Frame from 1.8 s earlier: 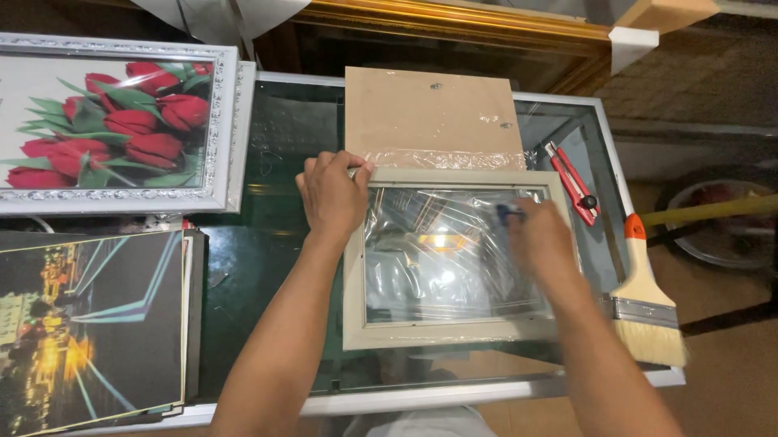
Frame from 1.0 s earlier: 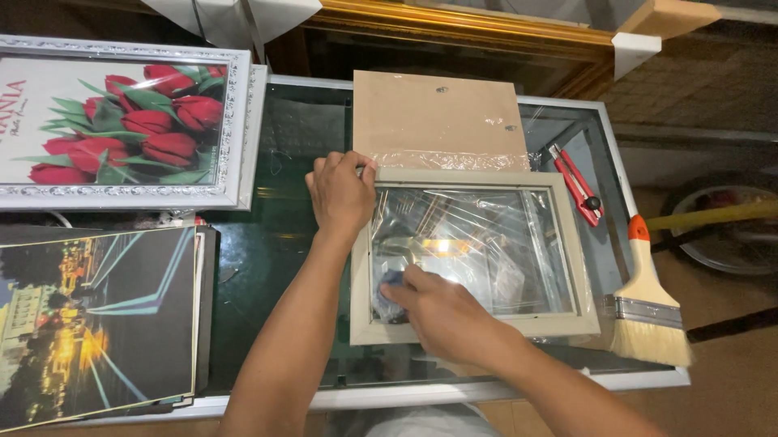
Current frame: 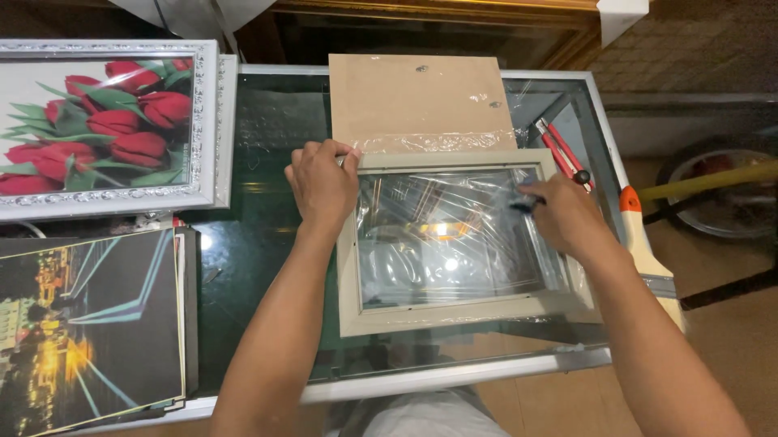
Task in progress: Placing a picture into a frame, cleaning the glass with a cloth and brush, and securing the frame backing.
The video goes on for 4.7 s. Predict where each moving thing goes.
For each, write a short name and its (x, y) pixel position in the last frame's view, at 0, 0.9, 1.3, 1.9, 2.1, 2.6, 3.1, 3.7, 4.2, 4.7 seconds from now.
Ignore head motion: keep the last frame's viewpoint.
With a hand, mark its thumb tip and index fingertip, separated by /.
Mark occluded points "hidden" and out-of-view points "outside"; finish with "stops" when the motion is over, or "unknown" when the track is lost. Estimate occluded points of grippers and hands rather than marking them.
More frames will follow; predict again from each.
blue cloth: (524, 204) (536, 240) (360, 250) (390, 256) (391, 251) (368, 233) (510, 200) (367, 249) (366, 185) (515, 192)
right hand: (543, 210)/(520, 193) (544, 252)/(538, 230) (371, 270)/(359, 245) (406, 272)/(394, 257) (403, 273)/(393, 255) (375, 254)/(373, 240) (510, 208)/(517, 197) (387, 272)/(369, 255) (377, 198)/(366, 185) (525, 200)/(510, 188)

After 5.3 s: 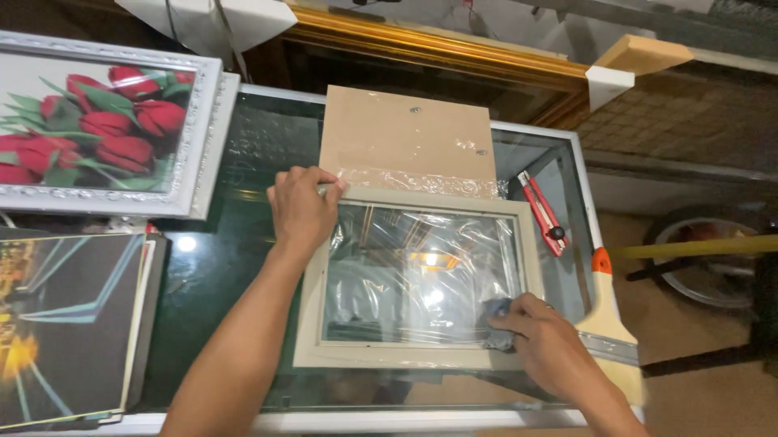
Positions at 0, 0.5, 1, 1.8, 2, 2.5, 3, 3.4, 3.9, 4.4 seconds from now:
blue cloth: (497, 320) (343, 305) (424, 245) (351, 198) (356, 205) hidden hidden hidden (482, 339) (447, 303)
left hand: (338, 187)/(333, 185) (339, 177)/(324, 159) (427, 256)/(421, 216) (353, 219)/(351, 207) (357, 228)/(351, 218) (497, 234)/(492, 224) (500, 272)/(507, 267) (478, 230)/(487, 227) (460, 340)/(483, 339) (433, 310)/(441, 314)
right hand: (527, 342)/(493, 326) (361, 303)/(333, 295) (426, 247)/(428, 221) (517, 235)/(530, 221) (521, 243)/(522, 231) (522, 233)/(523, 221) (524, 236)/(524, 222) (520, 241)/(524, 224) (526, 238)/(532, 222) (526, 239)/(531, 217)

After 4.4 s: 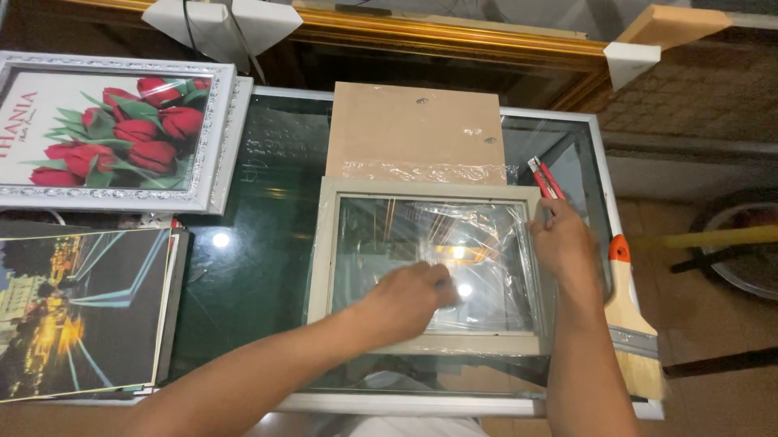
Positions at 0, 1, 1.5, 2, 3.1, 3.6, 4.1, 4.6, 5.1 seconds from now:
blue cloth: (447, 291) (398, 221) (378, 245) (368, 319) (468, 271) (366, 240) (520, 240) (439, 233) (531, 259)
left hand: (433, 298)/(442, 302) (392, 213)/(400, 206) (367, 244)/(380, 243) (360, 328)/(373, 303) (465, 263)/(470, 255) (351, 235)/(357, 218) (505, 218)/(505, 216) (417, 216)/(414, 207) (525, 241)/(519, 236)

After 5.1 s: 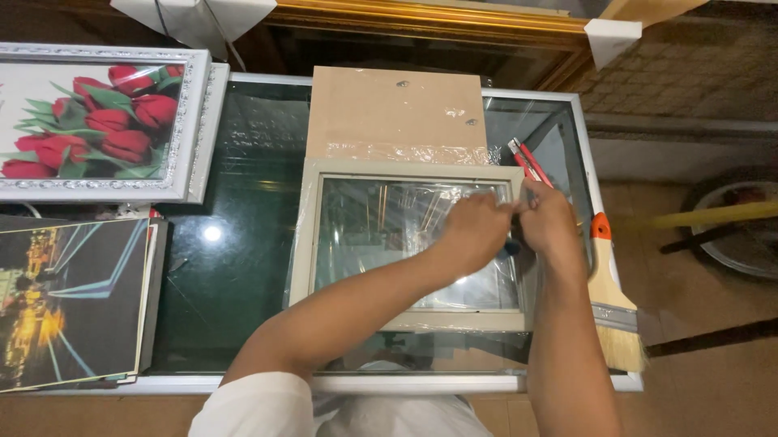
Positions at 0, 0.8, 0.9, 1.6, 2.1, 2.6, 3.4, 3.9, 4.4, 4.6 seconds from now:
blue cloth: (513, 237) (435, 236) (470, 208) (350, 202) (338, 191) (480, 221) (414, 241) (502, 267) (318, 177) (316, 227)
left hand: (507, 219)/(502, 215) (393, 222)/(375, 158) (329, 168)/(315, 135) (312, 173)/(313, 160) (305, 168)/(313, 161) (312, 172)/(313, 161) (313, 171)/(313, 162) (315, 170)/(317, 162) (307, 170)/(313, 163) (308, 169)/(314, 162)
right hand: (518, 206)/(525, 185) (448, 232)/(440, 206) (490, 208)/(490, 184) (367, 222)/(375, 199) (351, 216)/(351, 196) (484, 232)/(489, 221) (416, 253)/(419, 237) (505, 273)/(511, 254) (330, 199)/(320, 184) (331, 250)/(319, 234)

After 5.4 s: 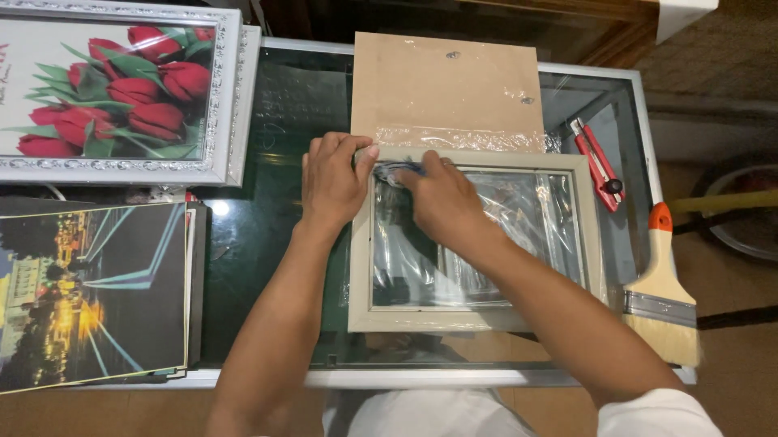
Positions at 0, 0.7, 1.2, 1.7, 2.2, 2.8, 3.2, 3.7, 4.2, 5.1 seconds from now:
blue cloth: (396, 172) (568, 260) (483, 183) (613, 92) (612, 104) stops
wide paintbrush with orange tip: (660, 295) (660, 295) (660, 295) (660, 295) (660, 295) (688, 293) (675, 300) (577, 205) (499, 175) (698, 173)
left hand: (376, 151)/(369, 147) (371, 158)/(363, 143) (373, 161)/(369, 146) (367, 158)/(363, 142) (369, 156)/(361, 139) (364, 154)/(356, 133) (362, 157)/(353, 138) (365, 159)/(353, 141) (357, 151)/(357, 139) (362, 155)/(357, 135)
right hand: (419, 195)/(400, 180) (590, 289)/(558, 249) (489, 198)/(484, 160) (603, 124)/(606, 111) (641, 114)/(643, 118) (647, 262)/(657, 267) (660, 264)/(700, 257) (555, 185)/(539, 207) (470, 167)/(472, 151) (661, 172)/(667, 150)

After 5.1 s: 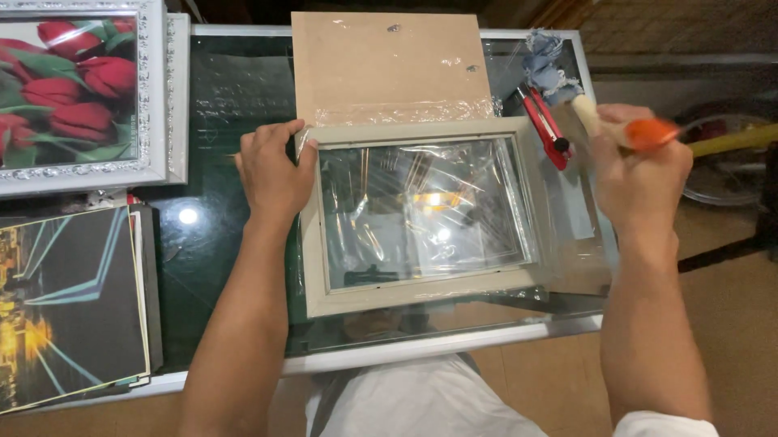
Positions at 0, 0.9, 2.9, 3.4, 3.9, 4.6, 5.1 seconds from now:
wide paintbrush with orange tip: (608, 126) (505, 320) (439, 152) (638, 238) (617, 243) (653, 241) (653, 241)
night city picture print: (68, 303) (68, 303) (68, 303) (51, 311) (19, 325) (463, 116) (432, 208)
right hand: (600, 134)/(604, 111) (511, 321)/(490, 323) (460, 133)/(463, 126) (643, 203)/(635, 208) (599, 191)/(620, 167) (556, 187)/(561, 167) (522, 224)/(507, 195)

